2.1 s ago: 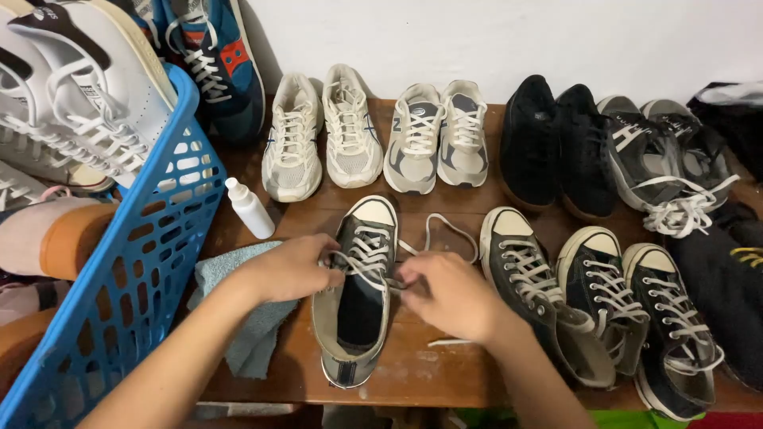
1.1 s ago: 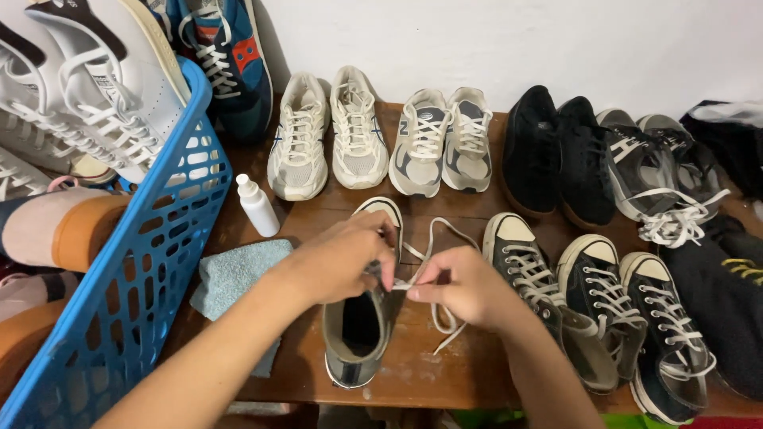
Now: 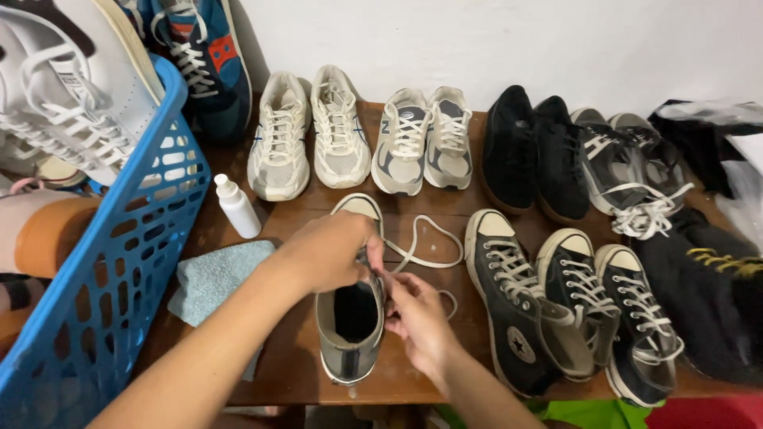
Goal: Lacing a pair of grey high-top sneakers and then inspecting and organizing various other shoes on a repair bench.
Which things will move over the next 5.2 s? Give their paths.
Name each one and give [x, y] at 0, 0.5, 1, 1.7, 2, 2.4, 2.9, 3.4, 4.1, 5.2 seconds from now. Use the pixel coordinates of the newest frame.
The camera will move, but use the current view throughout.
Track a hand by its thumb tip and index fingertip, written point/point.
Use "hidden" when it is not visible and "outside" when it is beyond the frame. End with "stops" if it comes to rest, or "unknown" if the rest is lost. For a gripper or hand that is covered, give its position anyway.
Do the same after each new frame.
grey high-top sneaker: [352, 292] [354, 287] [349, 293] [342, 290] stops
white shoelace: [387, 268] [378, 259] [383, 268] [391, 262] [385, 273] [340, 264] [335, 264] [336, 263] [338, 275] [338, 262]
left hand: [363, 275]/[376, 272] [336, 297]/[309, 315] [319, 294]/[310, 317] [308, 291]/[297, 310] [328, 284]/[305, 302] [315, 281]/[319, 281] [312, 281]/[320, 286] [317, 271]/[321, 277] [252, 292]/[256, 283] [313, 282]/[318, 277]
right hand: [382, 275]/[380, 284] [378, 258]/[380, 253] [455, 202]/[440, 200] [751, 112]/[762, 123] [670, 94]/[656, 85] [341, 251]/[329, 252] [335, 282]/[335, 269] [334, 279]/[332, 272] [365, 287]/[351, 269] [367, 284]/[341, 282]

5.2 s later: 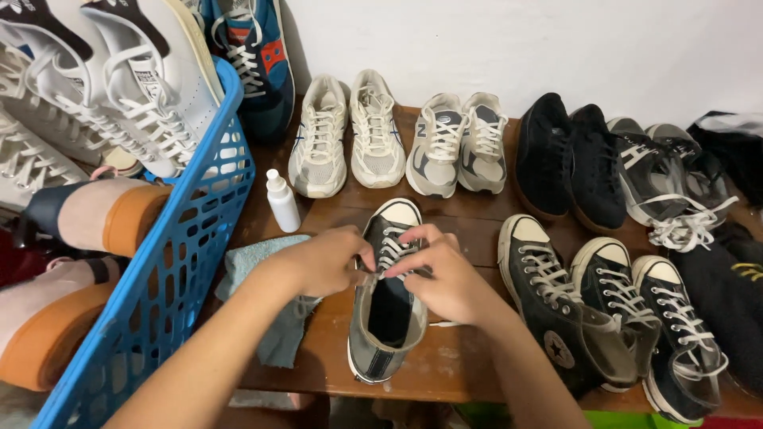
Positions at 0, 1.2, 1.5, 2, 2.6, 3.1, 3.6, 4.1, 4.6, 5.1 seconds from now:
grey high-top sneaker: [387, 288] [388, 289] [391, 288] [390, 289] [389, 293] [388, 289] [398, 281] [389, 285] [402, 288] [407, 286]
white shoelace: [387, 259] [392, 266] [395, 264] [392, 265] [381, 262] [394, 263] [401, 250] [403, 258] [410, 255] [416, 248]
left hand: [364, 276]/[367, 273] [357, 279]/[359, 280] [361, 282]/[360, 277] [363, 280]/[367, 278] [372, 271]/[371, 278] [368, 270]/[373, 281] [375, 254]/[380, 273] [388, 177]/[355, 216] [366, 142]/[390, 163] [358, 123]/[380, 129]
right hand: [415, 281]/[389, 278] [421, 286]/[420, 273] [423, 287]/[422, 275] [428, 288]/[413, 268] [396, 287]/[389, 278] [422, 285]/[424, 299] [449, 258]/[455, 278] [675, 157]/[643, 171] outside [759, 103]/outside

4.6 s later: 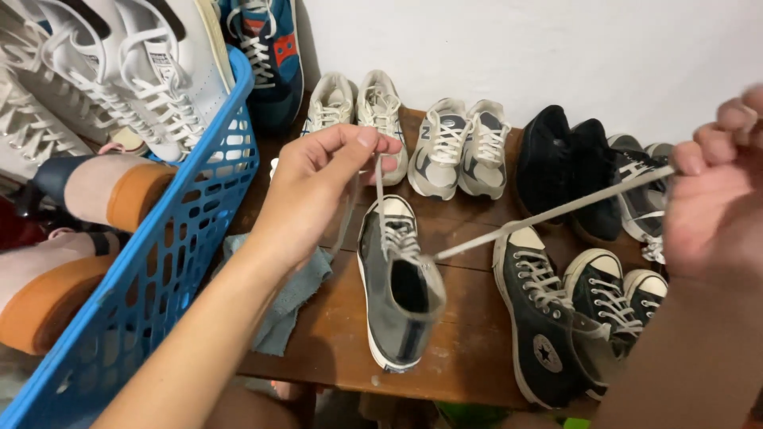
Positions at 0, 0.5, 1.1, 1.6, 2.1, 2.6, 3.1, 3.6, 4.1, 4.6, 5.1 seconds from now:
white shoelace: [408, 247] [413, 241] [416, 246] [433, 252] [440, 262] [408, 233] [398, 234] [401, 245] [406, 265] [410, 254] [416, 258]
left hand: [373, 131]/[394, 154] [366, 112]/[387, 120] [431, 157]/[455, 168] [457, 162]/[459, 198] [455, 222]/[447, 247] [378, 171]/[385, 201] [357, 173]/[357, 193] [395, 226]/[391, 236] [420, 263]/[426, 254] [406, 264]/[403, 261] [402, 274]/[398, 270]
right hand: outside [753, 119]/outside [460, 203]/[462, 218] [454, 252]/[459, 279] [466, 289]/[458, 291] [457, 244]/[456, 279] [447, 246]/[448, 272] [435, 249]/[437, 277] [429, 259]/[433, 287] [423, 283]/[425, 270] [446, 286]/[428, 268]

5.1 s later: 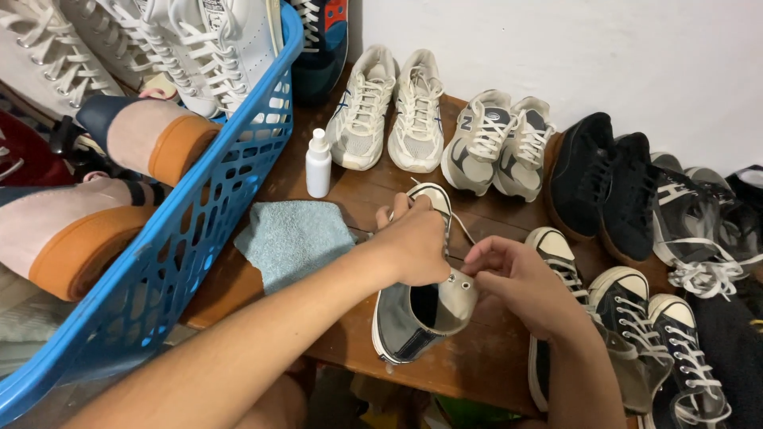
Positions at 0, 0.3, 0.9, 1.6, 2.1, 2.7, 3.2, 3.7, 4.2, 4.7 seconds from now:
white shoelace: [451, 253] [453, 252] [464, 259] [436, 260] [437, 261] [447, 258] [451, 258] [441, 259] [457, 272] [447, 273]
left hand: [434, 267]/[428, 262] [434, 265]/[431, 263] [444, 270]/[438, 270] [417, 263]/[425, 236] [415, 266]/[424, 236] [430, 260]/[422, 227] [418, 266]/[434, 240] [406, 268]/[427, 247] [442, 276]/[445, 267] [419, 281]/[398, 280]
right hand: [478, 285]/[462, 265] [479, 285]/[462, 265] [469, 284]/[458, 267] [480, 313]/[477, 320] [494, 314]/[489, 320] [474, 297]/[468, 287] [478, 309]/[475, 293] [472, 304]/[473, 294] [474, 297]/[476, 296] [493, 316]/[477, 322]

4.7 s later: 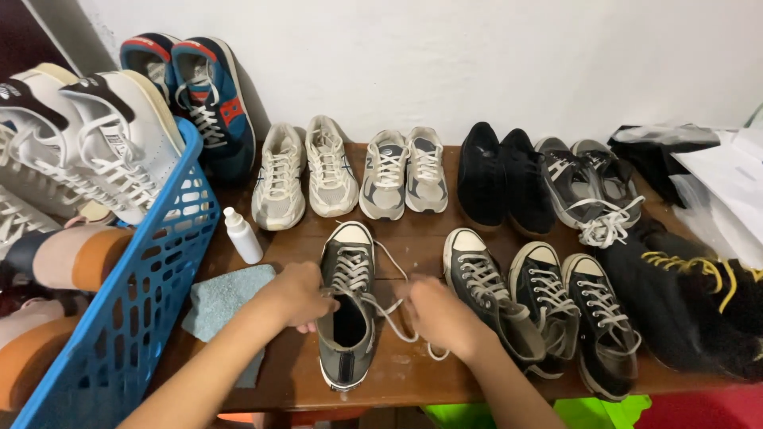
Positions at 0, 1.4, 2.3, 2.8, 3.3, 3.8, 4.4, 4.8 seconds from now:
grey high-top sneaker: [348, 304] [335, 298] [322, 290] [324, 289] [325, 291] [331, 290] [333, 293] [328, 295]
white shoelace: [367, 292] [365, 291] [330, 272] [331, 267] [324, 283] [337, 280] stops
left hand: [339, 305]/[321, 310] [319, 292]/[319, 303] [305, 299]/[324, 279] [302, 273]/[323, 279] [252, 313]/[277, 322] [270, 317]/[272, 325] [254, 321]/[261, 327] [305, 302]/[305, 303]
right hand: [415, 316]/[403, 327] [549, 158]/[501, 196] [334, 281]/[326, 285] [327, 288]/[322, 290] [353, 304]/[336, 289] [368, 302]/[347, 292] [370, 305]/[357, 282] [369, 306]/[359, 279]

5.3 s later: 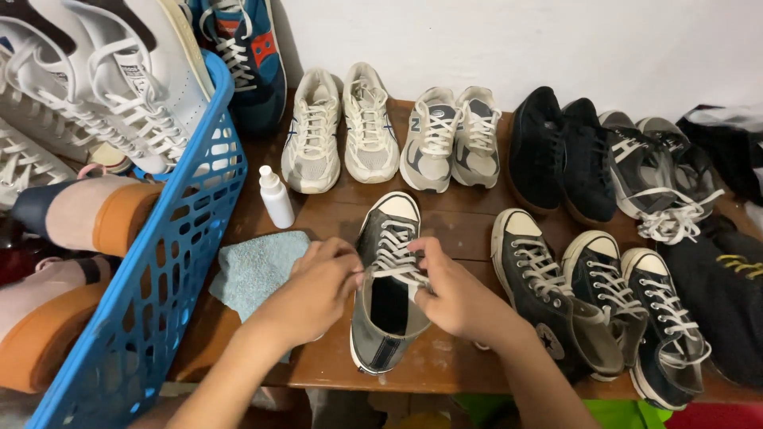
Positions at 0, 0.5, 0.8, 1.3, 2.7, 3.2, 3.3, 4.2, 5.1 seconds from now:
grey high-top sneaker: [387, 282] [389, 284] [394, 290] [404, 289] [389, 288] [382, 288] [382, 285] [390, 287] [390, 282]
grey high-top sneaker: [546, 300] [546, 300] [546, 300] [546, 300] [546, 300] [546, 300] [546, 300] [516, 300] [452, 288]
white shoelace: [392, 259] [390, 256] [395, 259] [411, 263] [405, 259] [385, 261] [386, 263] [395, 264] [395, 264]
left hand: [358, 279]/[358, 286] [352, 260]/[359, 284] [350, 254]/[354, 284] [358, 173]/[366, 204] [395, 311]/[412, 303] [365, 269]/[375, 260] [360, 269]/[354, 264] [389, 241]/[366, 266] [378, 220]/[365, 243]
right hand: [424, 295]/[414, 255] [436, 259]/[443, 286] [466, 242]/[471, 274] [665, 217]/[685, 259] [410, 275]/[384, 257] [388, 305]/[384, 305] [389, 308]/[382, 317] [564, 311]/[529, 290] [476, 236]/[470, 255]

